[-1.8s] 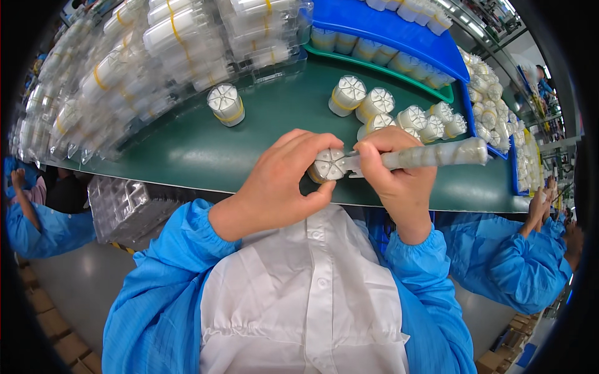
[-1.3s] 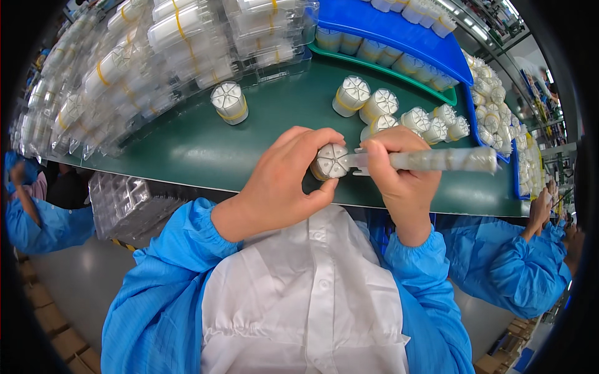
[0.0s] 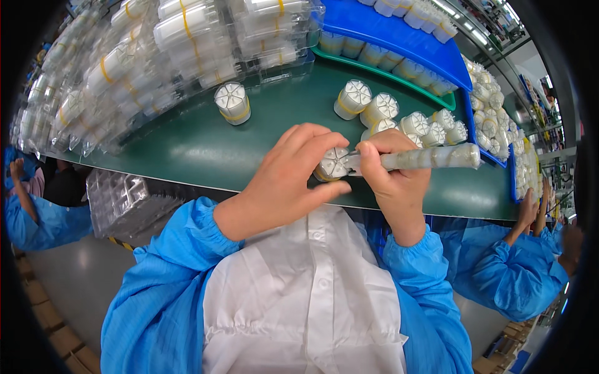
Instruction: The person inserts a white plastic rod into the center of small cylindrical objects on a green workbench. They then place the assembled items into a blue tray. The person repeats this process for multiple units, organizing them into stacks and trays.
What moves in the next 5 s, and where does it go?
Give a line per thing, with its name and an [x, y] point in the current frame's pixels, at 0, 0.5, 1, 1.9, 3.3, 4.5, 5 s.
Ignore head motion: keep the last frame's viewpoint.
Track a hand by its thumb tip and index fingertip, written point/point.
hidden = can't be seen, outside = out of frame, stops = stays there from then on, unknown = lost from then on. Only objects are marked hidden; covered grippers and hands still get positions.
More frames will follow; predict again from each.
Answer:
metal gauge tool with tape-wrapped handle: [416, 159] [423, 170] [391, 178] [388, 175] [381, 185] [417, 142] [393, 153]
white cylindrical bundle with yellow band: [333, 164] [316, 163] [209, 126] hidden hidden hidden hidden
white cylindrical bundle with yellow band: [352, 99] [352, 99] [352, 99] [352, 99] [352, 99] [315, 152] [313, 153]
left hand: [336, 185]/[344, 141] [314, 173]/[324, 132] [213, 133]/[207, 83] [121, 18]/[108, 6] [137, 21]/[130, 6] [317, 170]/[329, 124] [317, 167]/[327, 121]
right hand: [358, 148]/[361, 153] [370, 150]/[372, 158] [348, 162]/[353, 166] [352, 162]/[356, 166] [342, 167]/[350, 171] [355, 129]/[359, 136] [334, 137]/[339, 144]

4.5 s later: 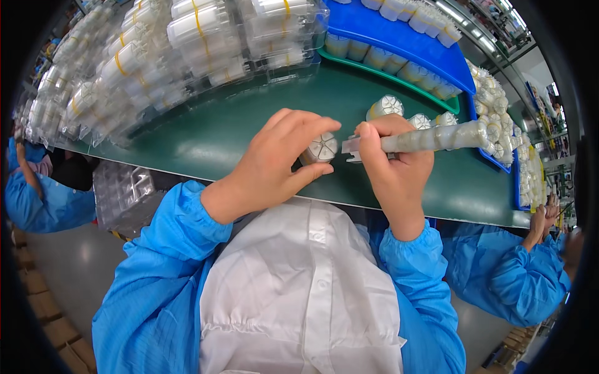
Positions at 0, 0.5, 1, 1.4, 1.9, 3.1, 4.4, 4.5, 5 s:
metal gauge tool with tape-wrapped handle: [419, 140] [396, 151] [399, 137] [410, 137] [407, 138] [433, 192] [422, 163] stops
white cylindrical bundle with yellow band: [319, 149] [317, 149] [315, 152] [315, 149] [315, 145] [276, 112] stops
white cylindrical bundle with yellow band: [383, 136] [383, 136] [383, 136] [383, 136] [383, 136] [383, 136] [349, 162] stops
left hand: [320, 168]/[333, 122] [321, 164]/[331, 119] [320, 170]/[331, 130] [319, 167]/[327, 121] [317, 163]/[327, 117] [288, 124]/[285, 86] [344, 177]/[362, 139] [345, 173]/[360, 134] [341, 175]/[359, 141]
right hand: [358, 126]/[362, 134] [338, 134]/[342, 141] [341, 133]/[348, 140] [350, 126]/[356, 134] [346, 129]/[351, 135] [387, 168]/[389, 175] [369, 146]/[374, 151] [372, 147]/[376, 153] [369, 143]/[374, 149]

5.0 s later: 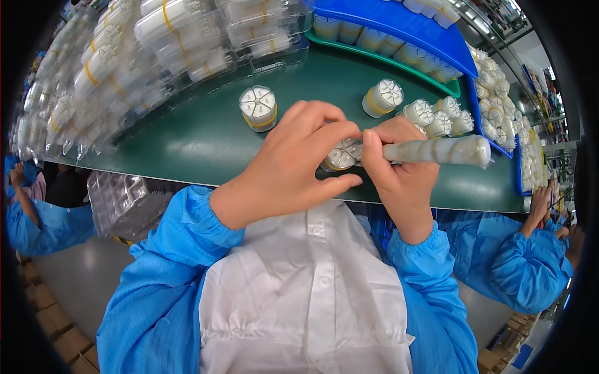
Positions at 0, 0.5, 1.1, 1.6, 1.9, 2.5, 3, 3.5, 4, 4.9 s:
metal gauge tool with tape-wrapped handle: [421, 151] [422, 152] [423, 148] [421, 142] [463, 165] [412, 212] [420, 222] [398, 252] [398, 256] [441, 204]
white cylindrical bundle with yellow band: [341, 154] [334, 155] [333, 154] [332, 154] [334, 154] [330, 165] [324, 186] [324, 191] [335, 189] [345, 201]
left hand: [334, 169]/[352, 132] [332, 173]/[354, 127] [335, 171]/[350, 123] [331, 170]/[350, 124] [331, 172]/[343, 130] [314, 161]/[329, 105] [310, 168]/[330, 117] [311, 166]/[337, 124] [322, 173]/[338, 138] [342, 186]/[356, 172]
right hand: [363, 135]/[369, 141] [362, 136]/[367, 142] [360, 133]/[364, 141] [358, 132]/[365, 141] [397, 138]/[399, 143] [355, 185]/[362, 188] [359, 192]/[367, 194] [328, 229]/[350, 206] [323, 233]/[349, 208] [370, 200]/[376, 191]

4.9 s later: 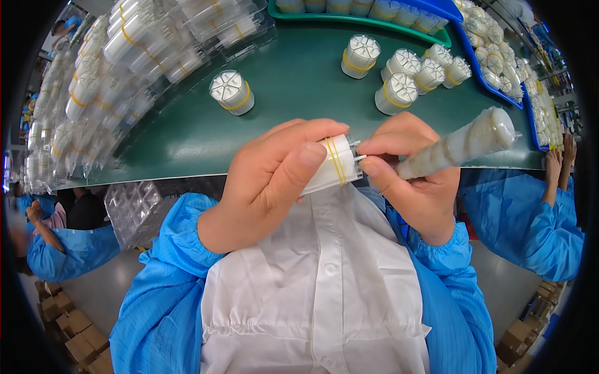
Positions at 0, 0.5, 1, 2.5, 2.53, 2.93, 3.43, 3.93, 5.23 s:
metal gauge tool with tape-wrapped handle: [445, 153] [525, 125] [478, 137] [464, 165] [462, 162] [431, 133] [473, 146] [467, 164] [429, 131]
white cylindrical bundle with yellow band: [329, 164] [310, 139] [322, 161] [330, 161] [329, 161] [334, 167] [327, 165] [332, 168] [346, 182]
thin white plastic rod: [359, 158] [485, 97] [392, 143] [391, 164] [391, 162] [382, 156] [404, 156] [393, 168] [384, 173]
left hand: [320, 145]/[340, 132] [283, 115]/[322, 116] [293, 135]/[334, 129] [308, 133]/[348, 131] [309, 135]/[348, 130] [314, 137]/[346, 141] [306, 121]/[344, 144] [312, 137]/[346, 140] [336, 148]/[358, 157]
right hand: [363, 161]/[364, 148] [494, 105]/[492, 101] [421, 136]/[422, 126] [399, 163]/[389, 157] [398, 163]/[388, 157] [396, 151]/[381, 149] [421, 148]/[409, 145] [403, 167]/[393, 163] [402, 155]/[384, 162]

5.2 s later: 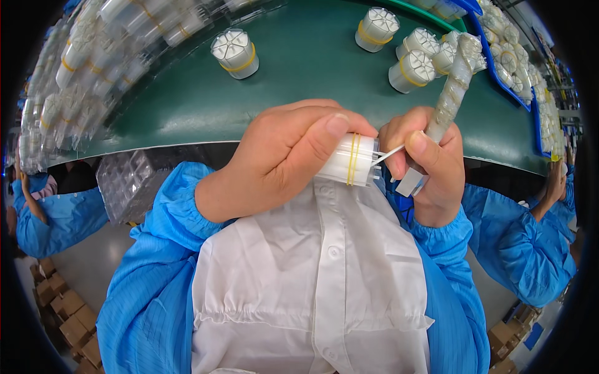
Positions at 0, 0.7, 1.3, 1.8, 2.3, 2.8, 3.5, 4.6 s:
metal gauge tool with tape-wrapped handle: [443, 114] [476, 129] [482, 148] hidden [433, 159] [395, 116] stops
white cylindrical bundle with yellow band: [348, 159] [336, 133] [319, 115] [313, 94] [278, 146] [195, 78] [191, 79] hidden
thin white plastic rod: [390, 153] [402, 137] [399, 155] hidden hidden hidden hidden hidden
left hand: [341, 118]/[363, 134] [299, 94]/[351, 105] [300, 100]/[333, 93] [319, 117]/[308, 68] [290, 156]/[269, 108] [171, 82]/[182, 49] [204, 87]/[194, 37] [83, 2]/[80, 14]
right hand: [412, 136]/[390, 142] [433, 128]/[414, 129] [413, 148]/[407, 147] unknown

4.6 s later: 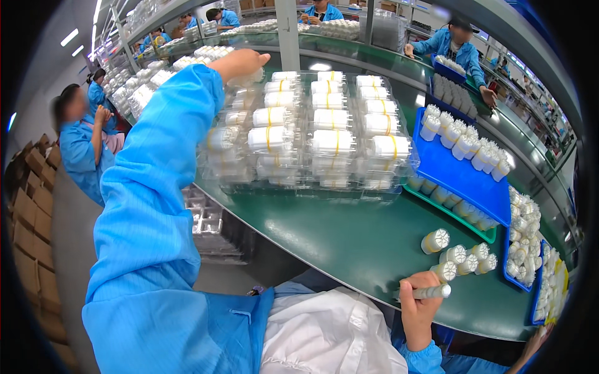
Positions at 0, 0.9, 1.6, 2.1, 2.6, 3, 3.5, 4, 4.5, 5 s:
metal gauge tool with tape-wrapped handle: [424, 293] [423, 293] [402, 285] [461, 276] [441, 244] [429, 245] [412, 238] [439, 249] [435, 253] [434, 252]
white cylindrical bundle with yellow band: [435, 241] [435, 241] [432, 235] [378, 254] [378, 252] [378, 255] [373, 243] [378, 252] stops
left hand: [269, 60]/[257, 64] [253, 51]/[244, 56] [430, 251]/[443, 225] [378, 271]/[386, 242] [378, 265]/[392, 239] [381, 270]/[392, 243] [378, 256]/[383, 228] [382, 271]/[385, 240] [376, 264]/[385, 240] [376, 265]/[391, 235]
right hand: [400, 283]/[405, 287] [398, 283]/[403, 287] [386, 282]/[398, 286] [416, 254]/[420, 259] [404, 240]/[405, 243] [403, 242]/[405, 243] [392, 243]/[399, 244] [402, 243]/[405, 247] stops

